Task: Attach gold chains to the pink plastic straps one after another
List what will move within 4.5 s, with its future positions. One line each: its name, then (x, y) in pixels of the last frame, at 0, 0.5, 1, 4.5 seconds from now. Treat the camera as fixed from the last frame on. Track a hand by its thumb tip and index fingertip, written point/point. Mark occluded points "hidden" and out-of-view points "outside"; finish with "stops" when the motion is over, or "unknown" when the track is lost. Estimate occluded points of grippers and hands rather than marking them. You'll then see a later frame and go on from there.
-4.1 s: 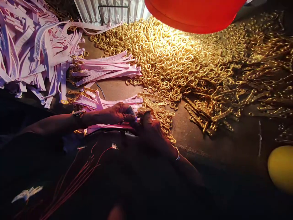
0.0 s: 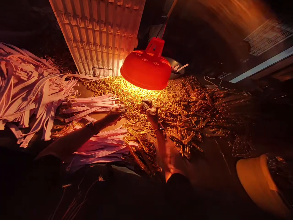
gold chain: (145, 107) (136, 111) (135, 115) (127, 116)
left hand: (125, 114)/(124, 115) (134, 112)/(127, 113) (132, 116)/(131, 117) (128, 118)/(122, 120)

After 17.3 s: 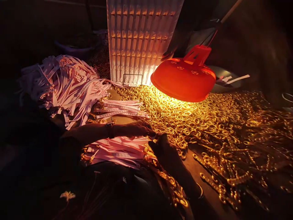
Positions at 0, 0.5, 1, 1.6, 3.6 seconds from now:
single pink strap: (112, 83) (112, 83) (112, 83) (112, 83) (123, 82)
gold chain: (152, 138) (150, 146) (148, 141) (147, 143) hidden
left hand: (159, 136)/(152, 136) (151, 148)/(145, 151) (156, 144)/(144, 145) (149, 146)/(143, 148) (116, 83)/(118, 82)
right hand: (150, 141)/(156, 142) (143, 149)/(148, 151) (143, 147)/(146, 147) (139, 147)/(146, 150) (115, 96)/(114, 93)

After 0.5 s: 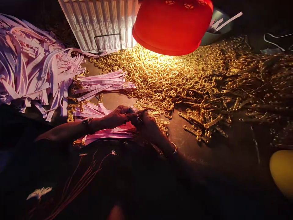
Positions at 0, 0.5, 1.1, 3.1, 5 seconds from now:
single pink strap: (85, 53) (85, 53) (85, 53) (97, 50) (76, 56)
left hand: (139, 116)/(134, 120) (143, 111)/(132, 116) (136, 115)/(131, 118) (89, 52)/(91, 50) (73, 63)/(71, 65)
right hand: (131, 119)/(137, 120) (133, 117)/(136, 117) (127, 118)/(135, 119) (93, 70)/(91, 67) (117, 68)/(115, 62)

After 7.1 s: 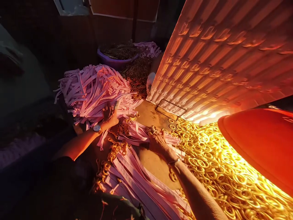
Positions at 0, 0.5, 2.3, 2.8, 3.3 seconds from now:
left hand: (118, 117)/(116, 102) (114, 113)/(114, 100) (112, 106)/(113, 94) (104, 106)/(105, 95) (106, 91)/(106, 83)
right hand: (144, 141)/(145, 130) (149, 149)/(143, 137) (152, 153)/(147, 137) stops

